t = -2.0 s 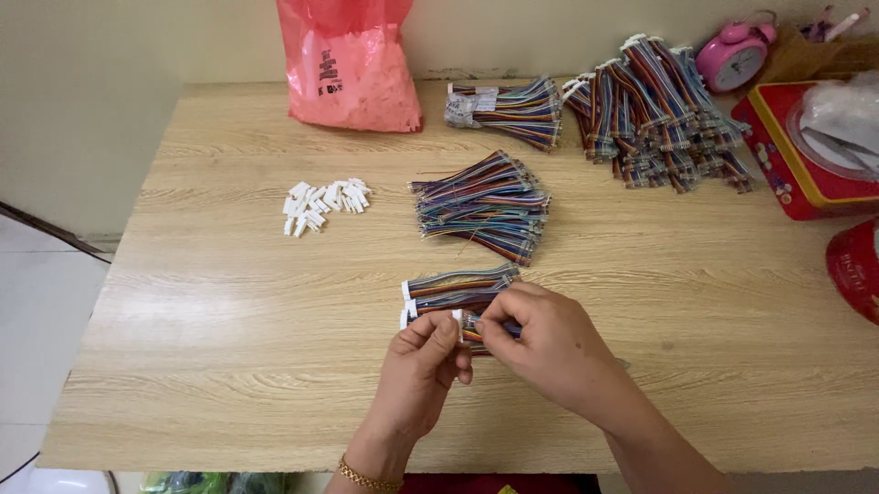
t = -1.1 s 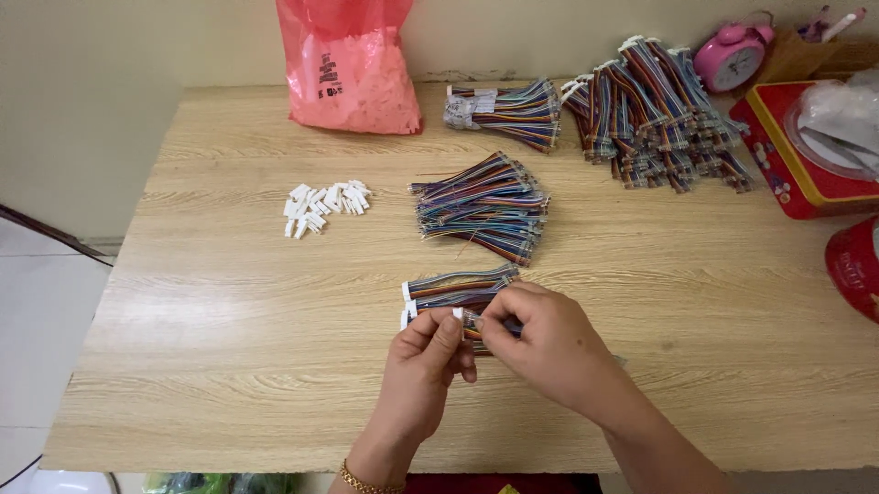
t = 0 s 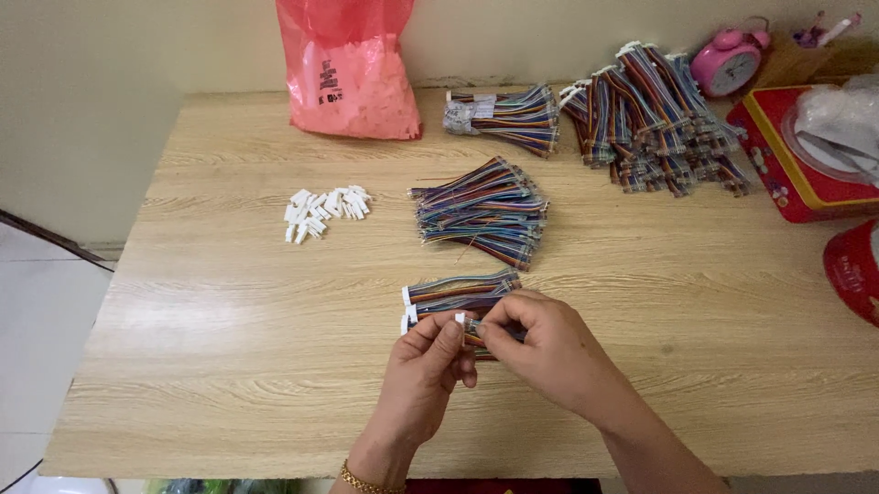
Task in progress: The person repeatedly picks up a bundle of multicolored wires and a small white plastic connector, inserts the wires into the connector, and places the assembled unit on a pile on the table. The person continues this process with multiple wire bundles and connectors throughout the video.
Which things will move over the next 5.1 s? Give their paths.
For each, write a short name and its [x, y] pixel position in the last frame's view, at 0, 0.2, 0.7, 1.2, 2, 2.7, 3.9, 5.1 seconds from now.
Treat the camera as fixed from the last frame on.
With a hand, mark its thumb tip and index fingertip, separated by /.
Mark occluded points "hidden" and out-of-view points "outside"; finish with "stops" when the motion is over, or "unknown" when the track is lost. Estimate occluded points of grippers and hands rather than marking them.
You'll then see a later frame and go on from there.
multicolored wire bundle: [522, 340] [523, 339] [542, 348] [542, 349] [548, 350] [548, 351] [550, 345] [481, 331]
small white plastic connector: [460, 324] [461, 324] [462, 323] [464, 325] [464, 324] [463, 325] [467, 327] [424, 329]
left hand: [453, 324]/[470, 322] [454, 325]/[471, 324] [459, 325]/[473, 331] [462, 329]/[475, 326] [462, 329]/[475, 327] [461, 329]/[474, 327] [467, 333]/[475, 333] [417, 317]/[416, 303]
right hand: [485, 330]/[493, 336] [483, 326]/[486, 337] [486, 332]/[499, 332] [486, 332]/[497, 335] [487, 336]/[501, 341] [487, 336]/[503, 334] [481, 328]/[491, 333] [489, 184]/[486, 163]

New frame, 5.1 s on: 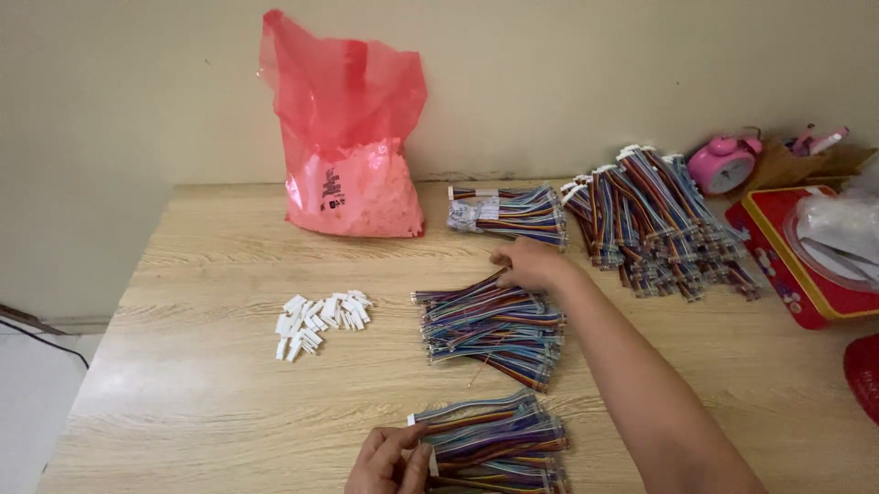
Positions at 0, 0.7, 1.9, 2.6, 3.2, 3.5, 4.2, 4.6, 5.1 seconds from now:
small white plastic connector: [433, 462] hidden hidden outside outside outside outside outside hidden
multicolored wire bundle: [470, 290] [497, 275] [456, 480] [463, 440] [460, 431] [452, 447] [452, 462] [452, 459] [510, 452]
left hand: [425, 448]/[423, 430] [445, 462]/[442, 440] outside/[519, 486] [507, 487]/[515, 482] [505, 491]/outside [493, 493]/[501, 490] [505, 490]/outside [487, 487]/outside [408, 440]/[422, 430]
right hand: [500, 287]/[495, 262] [517, 253]/[520, 240] [561, 493]/[523, 480] [538, 479]/[532, 459] [538, 483]/[524, 467] outside/[520, 475] outside/[525, 480] [532, 490]/[522, 473] [585, 476]/[571, 463]

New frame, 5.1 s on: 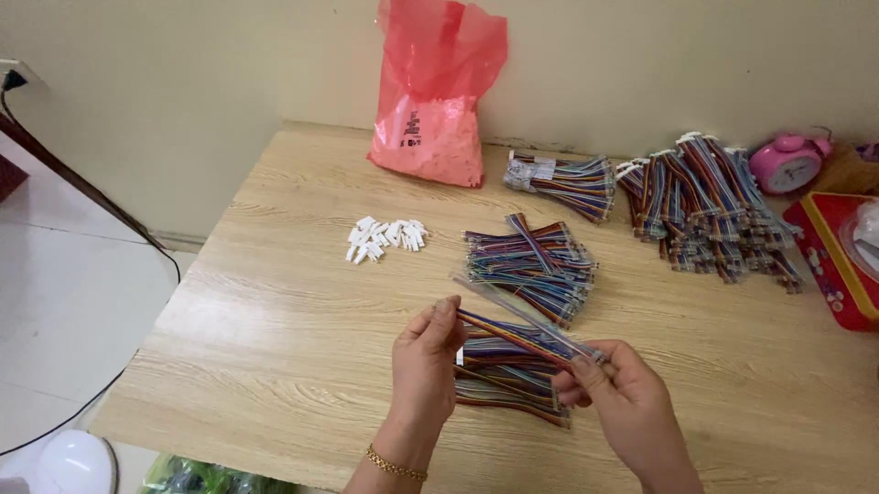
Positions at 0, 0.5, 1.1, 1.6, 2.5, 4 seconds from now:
multicolored wire bundle: [525, 331] [530, 351] [528, 346] [536, 357] [563, 362] [568, 370]
left hand: [448, 305]/[459, 303] [486, 329]/[495, 330] [484, 331]/[492, 333] [495, 343]/[506, 339] [495, 346]/[506, 350] [502, 356]/[515, 355]
right hand: [582, 359]/[573, 355] [511, 352]/[505, 344] [532, 369]/[517, 396] [513, 356]/[501, 349] [523, 366]/[520, 377] [529, 364]/[521, 371]

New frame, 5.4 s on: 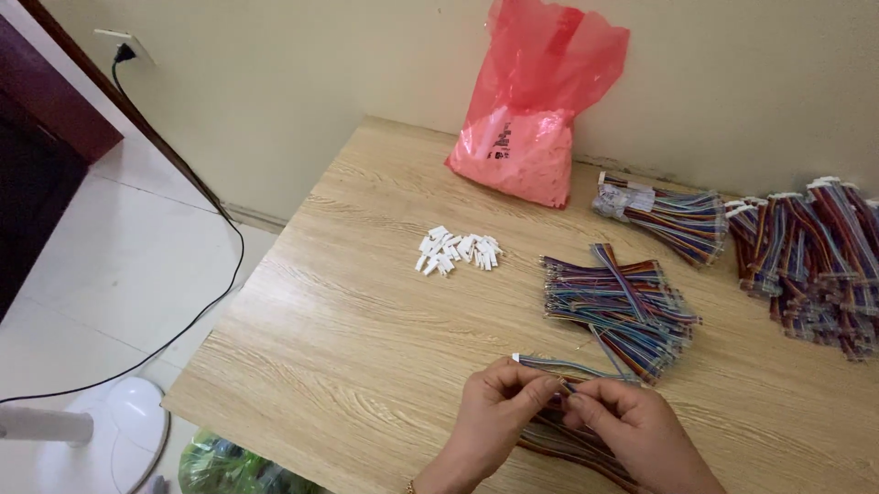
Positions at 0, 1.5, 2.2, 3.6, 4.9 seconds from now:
multicolored wire bundle: [618, 408] [644, 434] [678, 478] [700, 487] [704, 492]
small white plastic connector: hidden [516, 350] [571, 407] [577, 418] [582, 422]
left hand: [551, 384]/[554, 391] [518, 357]/[525, 346] [563, 410]/[574, 386] [570, 422]/[580, 401] [573, 425]/[586, 404]
right hand: [580, 401]/[573, 402] [588, 404]/[581, 418] [608, 448]/[602, 463] [614, 460]/[621, 464] [618, 463]/[625, 468]

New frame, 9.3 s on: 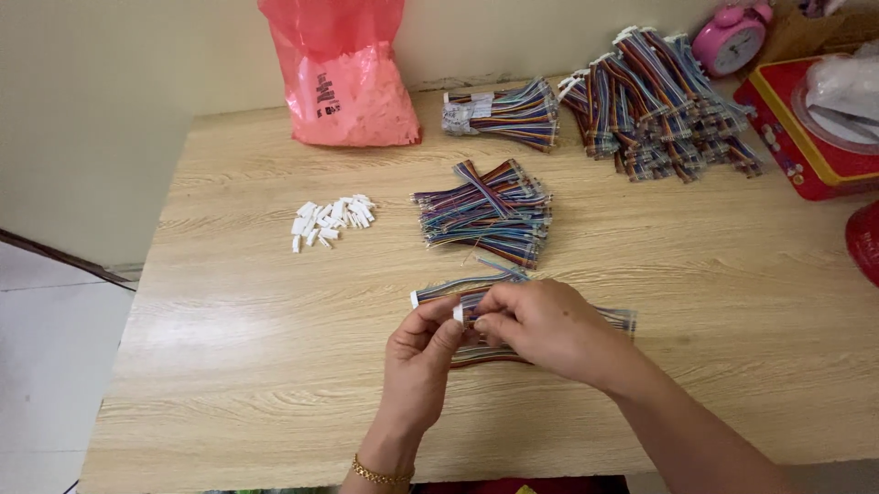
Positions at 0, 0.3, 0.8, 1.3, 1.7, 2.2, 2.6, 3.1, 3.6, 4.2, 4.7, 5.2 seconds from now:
multicolored wire bundle: [552, 318] [557, 319] [557, 319] [552, 320] [548, 323] [543, 318] [546, 311] [539, 298] [535, 296] [539, 307] [546, 307] [545, 312]
right hand: [480, 326]/[485, 324] [480, 326]/[493, 329] [485, 322]/[489, 333] [483, 337]/[500, 346] [480, 338]/[490, 339] [479, 342]/[476, 312] [484, 339]/[478, 324] [480, 334]/[486, 322] [476, 335]/[483, 326] [484, 337]/[493, 329] stops

